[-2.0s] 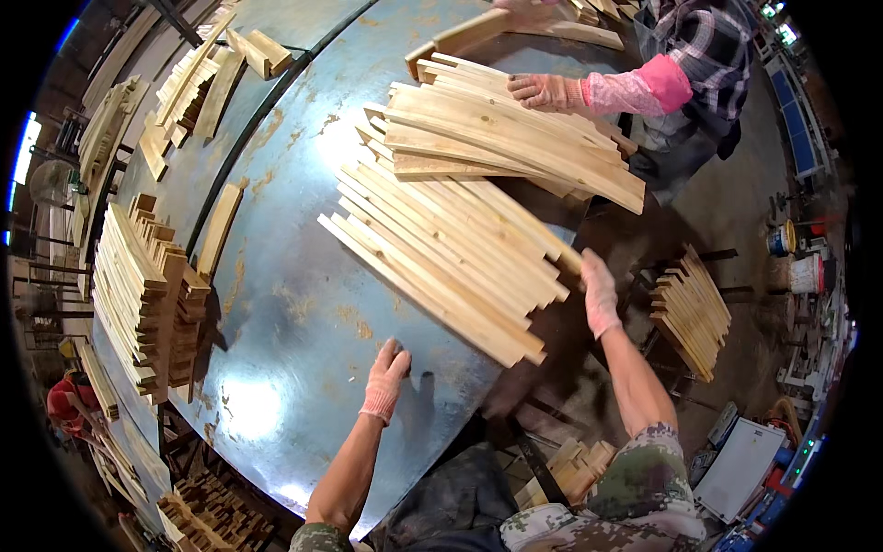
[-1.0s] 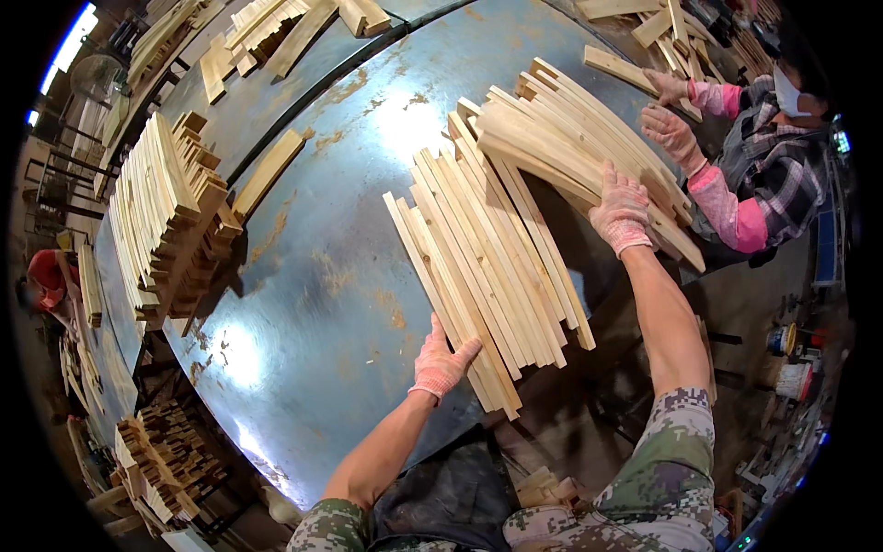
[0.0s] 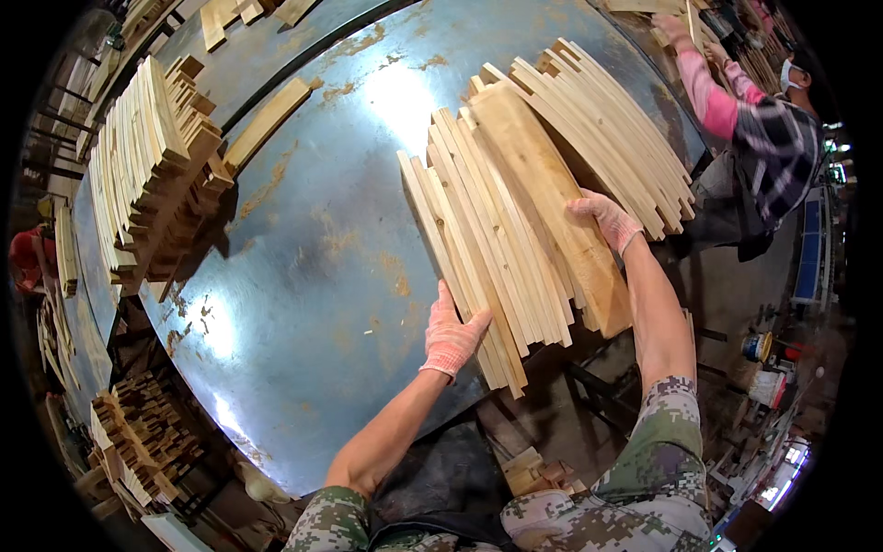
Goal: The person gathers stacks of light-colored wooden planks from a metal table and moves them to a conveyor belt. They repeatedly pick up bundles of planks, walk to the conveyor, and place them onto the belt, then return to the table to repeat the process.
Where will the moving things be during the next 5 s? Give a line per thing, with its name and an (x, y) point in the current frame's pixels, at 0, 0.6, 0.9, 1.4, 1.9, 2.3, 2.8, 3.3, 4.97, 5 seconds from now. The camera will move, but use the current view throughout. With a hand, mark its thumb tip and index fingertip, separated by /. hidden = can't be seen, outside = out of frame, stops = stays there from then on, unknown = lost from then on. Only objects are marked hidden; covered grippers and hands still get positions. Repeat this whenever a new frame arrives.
bundle of narrow pale planks: (480, 255) (335, 349) (259, 405) (236, 405) (250, 397) (254, 404) (253, 405) (260, 410) outside outside
small bunch of wide wooden boards: (552, 207) (393, 330) (293, 402) (281, 452) outside outside (481, 539) outside hidden hidden
left hand: (492, 312)/(439, 283) (347, 397)/(330, 382) (279, 435)/(272, 426) (259, 445)/(252, 437) (245, 424)/(255, 428) (257, 440)/(270, 436) (262, 444)/(274, 442) (239, 455)/(251, 445) outside outside
right hand: (574, 202)/(564, 192) (404, 332)/(406, 315) (292, 407)/(307, 387) (268, 453)/(292, 437) outside outside (482, 535)/(506, 533) (394, 500)/(418, 484) outside/(208, 551) outside

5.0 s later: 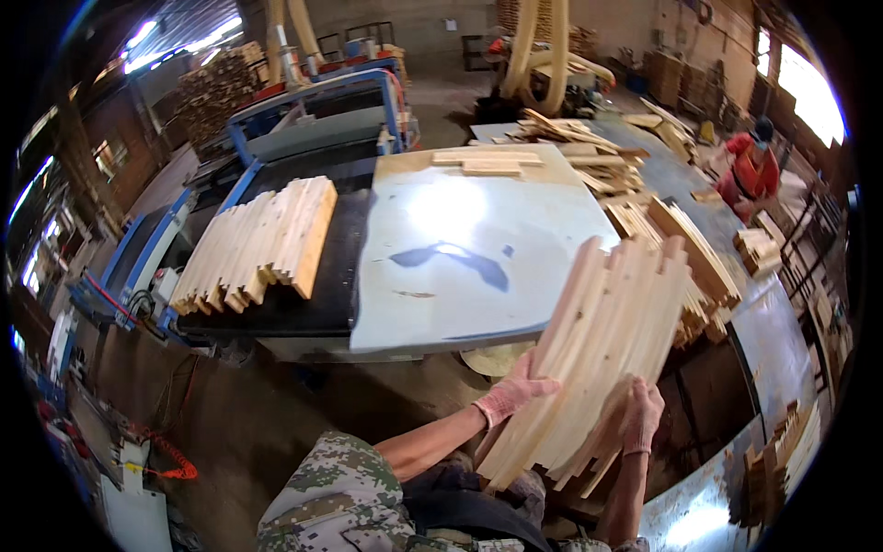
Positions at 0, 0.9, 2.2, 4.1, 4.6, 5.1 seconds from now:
bundle of narrow pale planks: (596, 359) (393, 246) (351, 224) (294, 155) stops
small bundle of narrow pale planks: hidden hidden (384, 224) (432, 247) stops
left hand: (558, 385)/(544, 349) (377, 247)/(349, 241) (382, 234)/(364, 237) (209, 348)/(219, 350) (276, 444)/(279, 449) (223, 363)/(238, 367)
right hand: (640, 380)/(633, 388) (424, 243)/(438, 242) (385, 232)/(405, 224) (372, 264)/(383, 260) (367, 256)/(384, 251) (359, 216)/(375, 216)

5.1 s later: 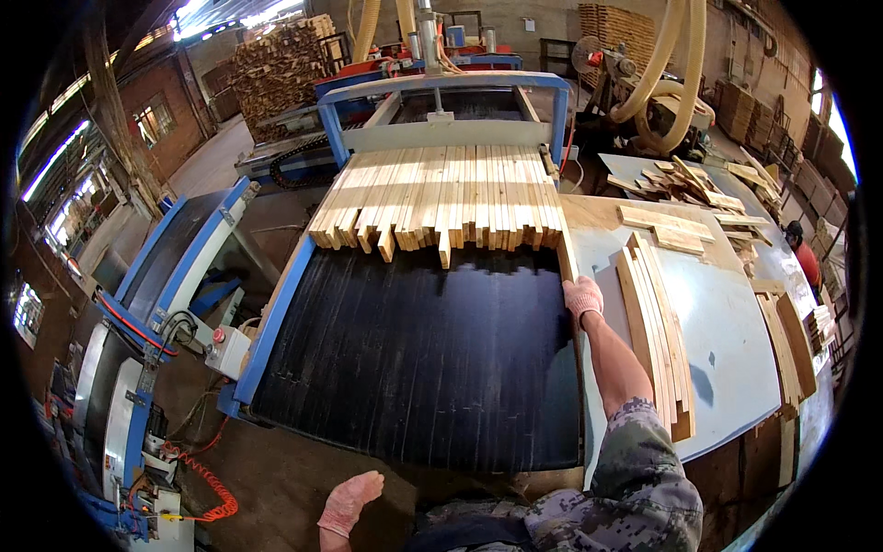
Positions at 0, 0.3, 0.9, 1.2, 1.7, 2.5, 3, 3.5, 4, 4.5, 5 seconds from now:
small bundle of narrow pale planks: (655, 331) (655, 331) (662, 337) (651, 341) (617, 339) (294, 325) (311, 317) hidden hidden hidden hidden
single pale wooden plank: (567, 262) (583, 283) (637, 342) (634, 345) hidden hidden hidden hidden hidden hidden hidden
left hand: (360, 479)/(376, 476) (462, 444)/(480, 437) (644, 396)/(628, 365) (641, 393)/(628, 360) (613, 409)/(591, 370) (277, 458)/(281, 453) (358, 466)/(361, 473) (458, 449)/(453, 456) (586, 477)/(569, 480) (638, 489)/(627, 485) (723, 515)/(724, 510)
right hand: (565, 283)/(577, 282) (593, 330)/(599, 340) (643, 426)/(661, 409) (687, 365)/(698, 351) (633, 339)/(632, 334) (309, 326)/(331, 320) (393, 436)/(390, 442) outside outside outside unknown

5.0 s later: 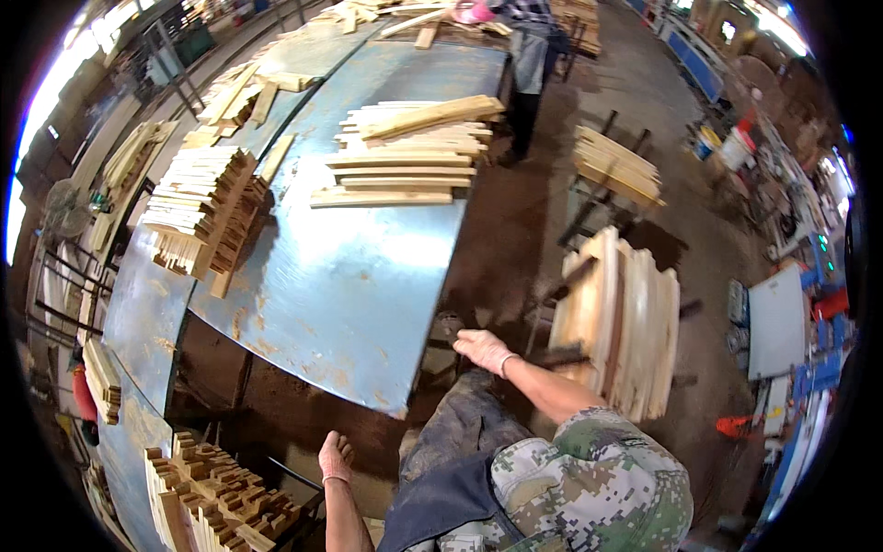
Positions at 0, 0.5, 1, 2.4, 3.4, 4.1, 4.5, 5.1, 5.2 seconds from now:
large bundle of narrow pale planks: (403, 156) (403, 156) (403, 171) (362, 248) (331, 315) (340, 304) stops
pair of wide wooden boards: (435, 117) (435, 117) (435, 117) (381, 214) (347, 296) (355, 322) (377, 356) (619, 292) (644, 307)
left hand: (335, 433)/(335, 446) (391, 288)/(394, 294) (398, 224)/(401, 230) (368, 286)/(365, 306) (339, 360)/(320, 380) (360, 376)/(353, 376) (420, 382)/(414, 371) (587, 413)/(566, 345) (577, 401)/(556, 347)
right hand: (455, 343)/(458, 334) (425, 136)/(430, 126) (420, 107)/(430, 103) (395, 176)/(408, 168) (370, 270)/(370, 227) (364, 327)/(369, 320) (380, 370)/(384, 371) (605, 342)/(604, 329) (634, 340)/(634, 336)

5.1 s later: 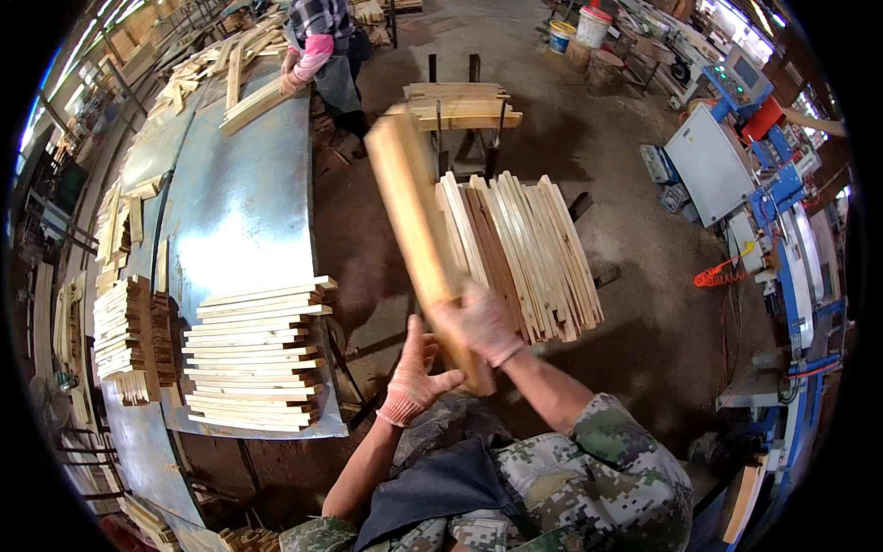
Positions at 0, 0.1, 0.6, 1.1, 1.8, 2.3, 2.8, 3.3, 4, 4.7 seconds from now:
large bundle of narrow pale planks: (255, 356) (255, 356) (255, 356) (255, 356) (255, 356) (261, 363) (255, 366) (251, 411) outside outside
pair of wide wooden boards: (430, 248) (484, 243) (480, 260) (469, 266) stops
left hand: (463, 375)/(417, 317) (452, 366)/(413, 321) (340, 431)/(342, 437) (323, 456)/(329, 460) (279, 444)/(293, 450) (283, 433)/(291, 431) (257, 414)/(267, 413) (268, 460)/(273, 453) outside outside
right hand: (436, 304)/(441, 289) (490, 281)/(495, 274) (483, 271)/(506, 264) (431, 232)/(444, 210) (269, 261)/(272, 247) (262, 279)/(270, 292) (266, 277)/(281, 287) (245, 312)/(263, 321) (244, 520)/(253, 514) outside

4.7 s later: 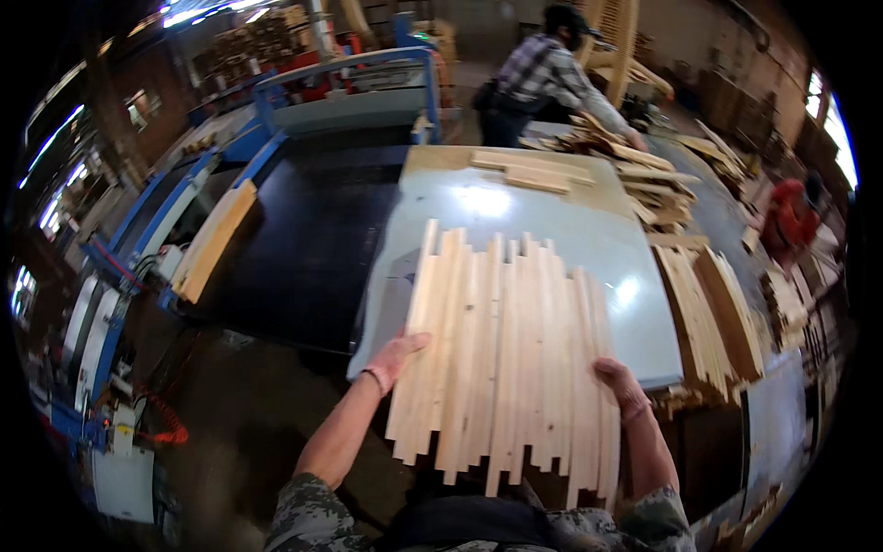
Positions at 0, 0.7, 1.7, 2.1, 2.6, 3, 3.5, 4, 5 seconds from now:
large bundle of narrow pale planks: (504, 359) (402, 255) (244, 237) (246, 238) (260, 240) (255, 240) hidden hidden hidden
left hand: (427, 335)/(437, 332) (367, 259)/(340, 241) (233, 250)/(220, 234) (228, 249)/(217, 234) (263, 240)/(270, 224) (312, 302)/(333, 285) (463, 469)/(485, 460) (584, 497)/(589, 495) (714, 480)/(711, 474)
right hand: (601, 359)/(590, 363) (507, 258)/(506, 262) (306, 236)/(310, 243) (290, 254)/(307, 254) (299, 353)/(312, 351) (389, 437)/(397, 438) (456, 509)/(448, 510) (475, 530)/(461, 529) (691, 491)/(680, 492)

